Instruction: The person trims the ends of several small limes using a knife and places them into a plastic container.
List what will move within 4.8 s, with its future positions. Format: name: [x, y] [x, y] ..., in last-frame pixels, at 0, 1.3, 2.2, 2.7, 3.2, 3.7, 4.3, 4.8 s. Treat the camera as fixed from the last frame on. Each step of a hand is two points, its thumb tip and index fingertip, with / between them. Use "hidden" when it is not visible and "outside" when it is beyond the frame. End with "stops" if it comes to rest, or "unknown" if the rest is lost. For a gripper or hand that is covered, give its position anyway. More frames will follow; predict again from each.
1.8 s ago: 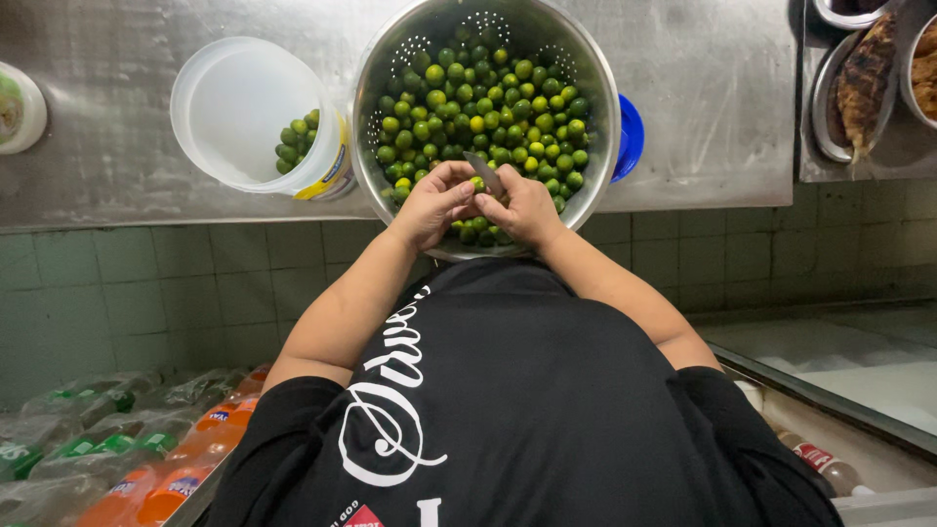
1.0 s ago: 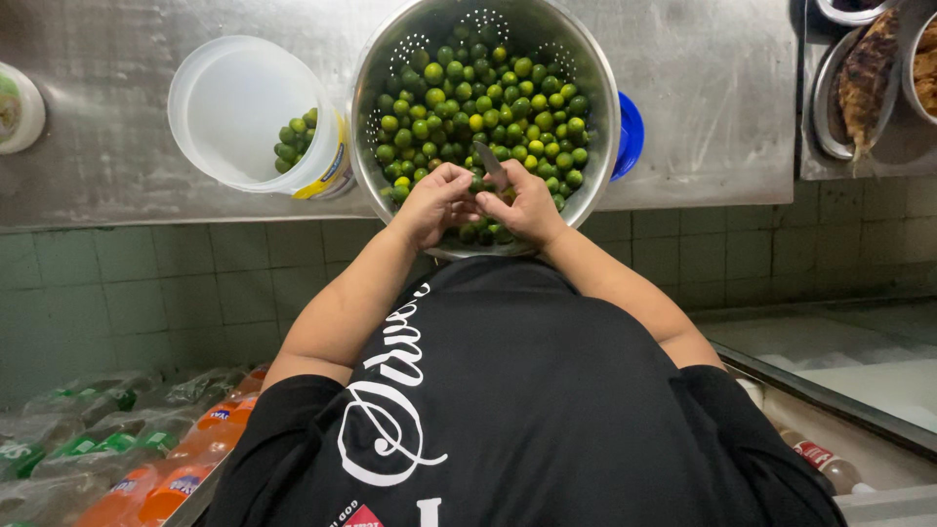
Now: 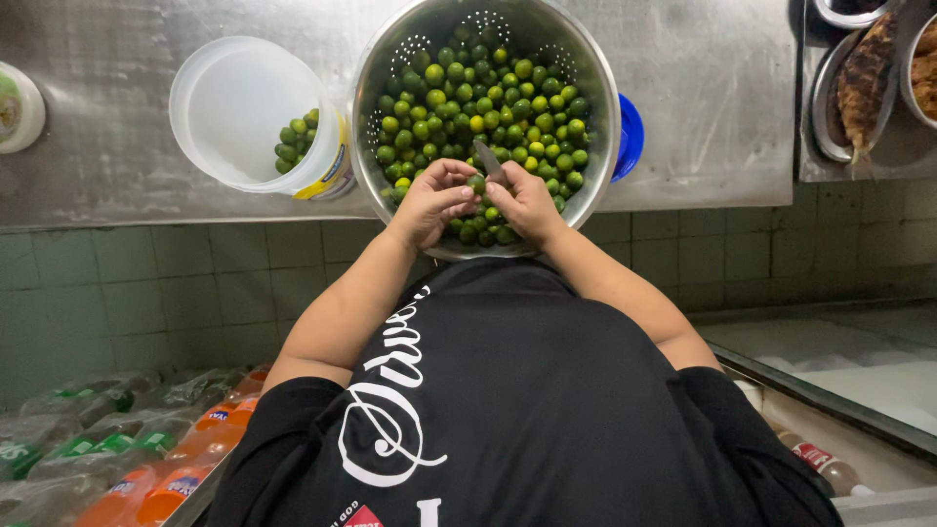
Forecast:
small paring knife: [490, 164] [482, 177] [514, 148] [513, 142] [489, 166] [479, 176] stops
left hand: [469, 189]/[470, 172] [466, 191]/[470, 178] [391, 162]/[375, 141] [454, 194]/[462, 180] [461, 188]/[468, 170] [465, 200]/[471, 180] [464, 199]/[467, 185] [462, 188]/[466, 169]
right hand: [489, 187]/[492, 186] [477, 198]/[495, 192] [509, 169]/[511, 176] [519, 162]/[512, 174] [490, 187]/[493, 183] [476, 207]/[497, 189] [472, 204]/[494, 202] [478, 198]/[491, 201]

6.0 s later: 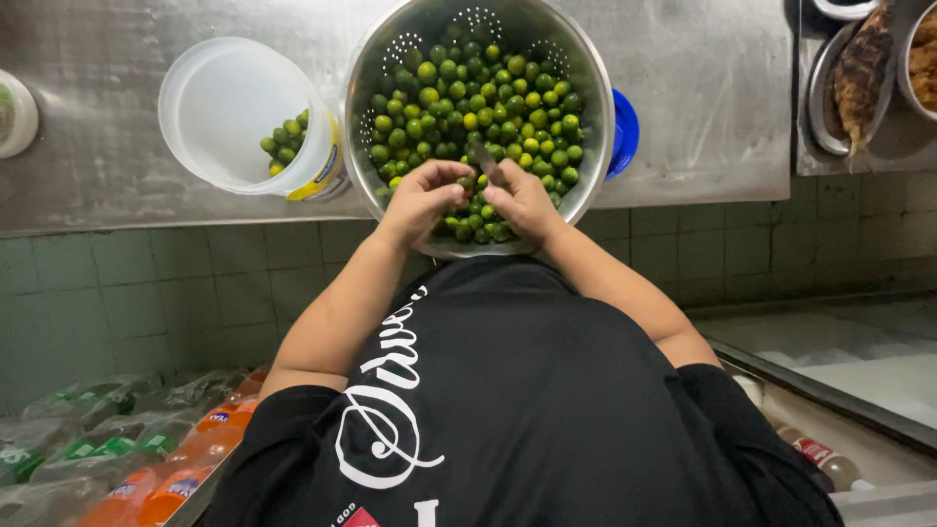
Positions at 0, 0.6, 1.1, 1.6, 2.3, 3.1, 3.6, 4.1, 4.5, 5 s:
small paring knife: [489, 165] [487, 169] [483, 176] [476, 179] [468, 173] [498, 145] [500, 143] [483, 172] [479, 178] [473, 176]
small green lime: [466, 183] [474, 185] [476, 188] [469, 187] [468, 183] [246, 110] hidden hidden hidden hidden
left hand: [460, 189]/[466, 171] [463, 187]/[468, 174] [464, 190]/[468, 177] [458, 190]/[458, 179] [455, 187]/[453, 178] [268, 123]/[252, 101] [456, 203]/[453, 188] [461, 190]/[464, 169] [464, 198]/[464, 179] [460, 191]/[453, 177]
right hand: [489, 192]/[495, 187] [477, 201]/[488, 185] [474, 202]/[492, 189] [469, 199]/[495, 195] [465, 194]/[486, 192] [494, 163]/[497, 174] [499, 165]/[499, 174] [475, 196]/[485, 182] [472, 202]/[482, 182] [468, 195]/[490, 195]

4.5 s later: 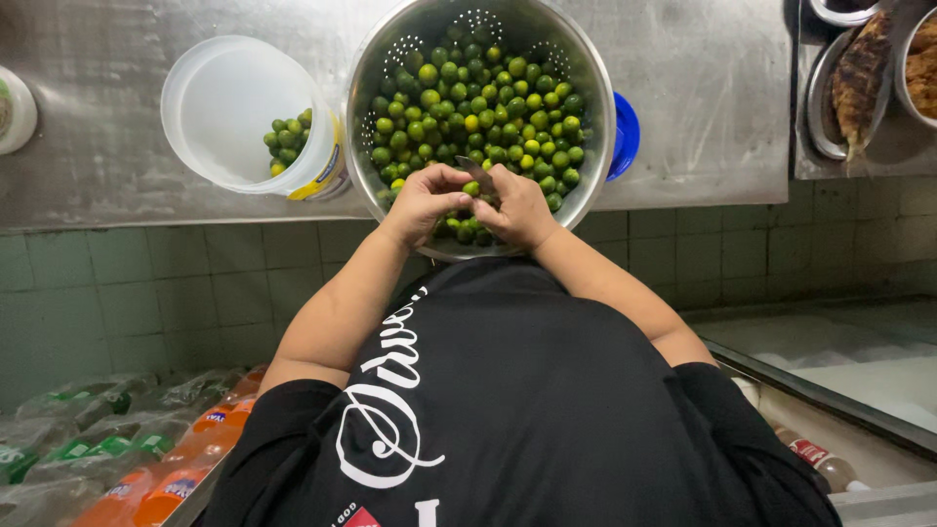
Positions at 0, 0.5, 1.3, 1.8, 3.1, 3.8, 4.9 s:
small paring knife: [480, 177] [475, 175] [487, 159] [488, 154] [480, 172] [464, 176] [497, 145]
left hand: [465, 197]/[466, 179] [461, 190]/[454, 176] [414, 157]/[393, 137] [439, 180]/[437, 172] [464, 196]/[468, 175] [465, 192]/[469, 172] [449, 186]/[455, 176]
right hand: [473, 202]/[484, 181] [469, 195]/[491, 195] [482, 177]/[496, 182] [481, 173]/[495, 180] [474, 197]/[487, 186] [472, 193]/[484, 199] [503, 164]/[499, 160]

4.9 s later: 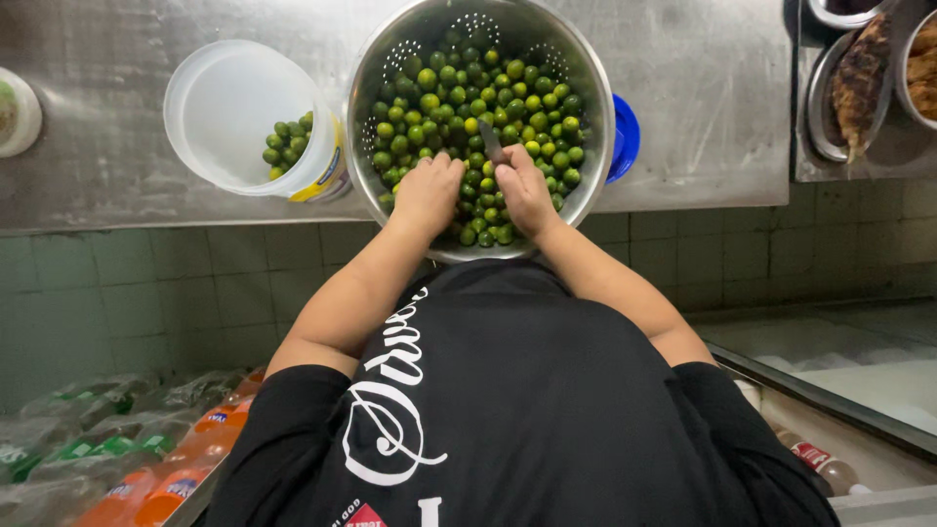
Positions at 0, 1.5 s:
small paring knife: [495, 148] [469, 178]
right hand: [501, 167]/[497, 163] [472, 195]/[488, 198]

